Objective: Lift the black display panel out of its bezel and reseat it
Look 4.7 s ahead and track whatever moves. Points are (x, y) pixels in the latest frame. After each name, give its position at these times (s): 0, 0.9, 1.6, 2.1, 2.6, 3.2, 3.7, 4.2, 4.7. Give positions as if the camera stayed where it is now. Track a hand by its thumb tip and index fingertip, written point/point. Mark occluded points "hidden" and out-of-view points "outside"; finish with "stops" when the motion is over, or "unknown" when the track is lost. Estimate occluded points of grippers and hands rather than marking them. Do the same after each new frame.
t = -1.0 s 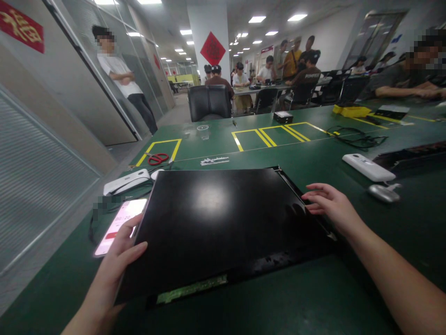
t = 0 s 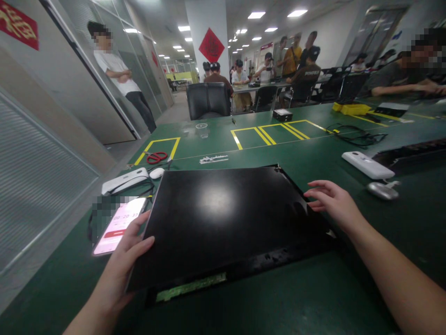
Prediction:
left hand: (163, 234)/(157, 212) (169, 234)/(163, 212) (174, 235)/(167, 214) (171, 229)/(168, 215) (171, 229)/(168, 215) (170, 230)/(168, 214) (172, 230)/(169, 215) stops
right hand: (309, 191)/(309, 186) (305, 195)/(305, 190) (305, 197)/(303, 196) (305, 197)/(302, 198) stops

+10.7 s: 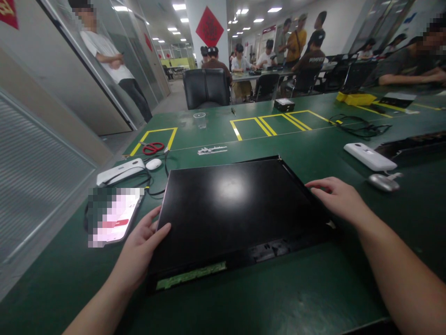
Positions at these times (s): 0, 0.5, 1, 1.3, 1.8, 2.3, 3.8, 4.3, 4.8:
left hand: (180, 223)/(169, 206) (176, 225)/(167, 206) (177, 224)/(168, 207) (177, 225)/(167, 208) (176, 223)/(166, 206) (173, 223)/(167, 209) (175, 229)/(171, 215) (181, 257)/(193, 235) (175, 262)/(190, 246)
right hand: (313, 189)/(306, 189) (310, 197)/(299, 191) (310, 199)/(298, 190) (312, 200)/(298, 190) (310, 199)/(298, 190) (310, 197)/(298, 191) (308, 197)/(300, 191) stops

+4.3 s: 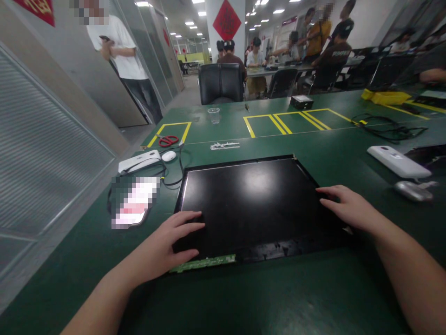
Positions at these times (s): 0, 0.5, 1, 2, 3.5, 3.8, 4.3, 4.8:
left hand: (193, 246)/(204, 226) (186, 250)/(201, 236) (185, 247)/(203, 240) (187, 243)/(197, 223) (179, 217)/(174, 205) (176, 219)/(172, 209) (174, 216)/(183, 211) (177, 212)/(174, 196)

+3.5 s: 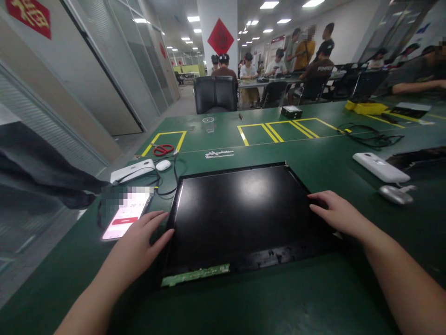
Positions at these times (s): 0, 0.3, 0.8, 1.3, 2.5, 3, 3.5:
left hand: (172, 229)/(168, 216) (170, 231)/(166, 220) (168, 227)/(177, 221) (170, 223)/(168, 207) (175, 220)/(164, 206) (175, 224)/(171, 207) (179, 224)/(171, 207)

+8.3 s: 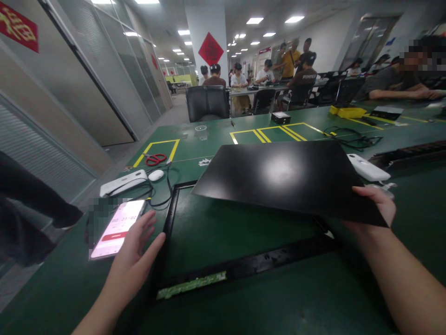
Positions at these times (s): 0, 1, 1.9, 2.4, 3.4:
black display panel: (284, 177) (215, 212) (217, 217) (221, 218) (228, 216)
left hand: (163, 230)/(157, 213) (131, 233)/(136, 213) (146, 239)/(142, 218) (153, 237)/(152, 217) (163, 237)/(161, 218)

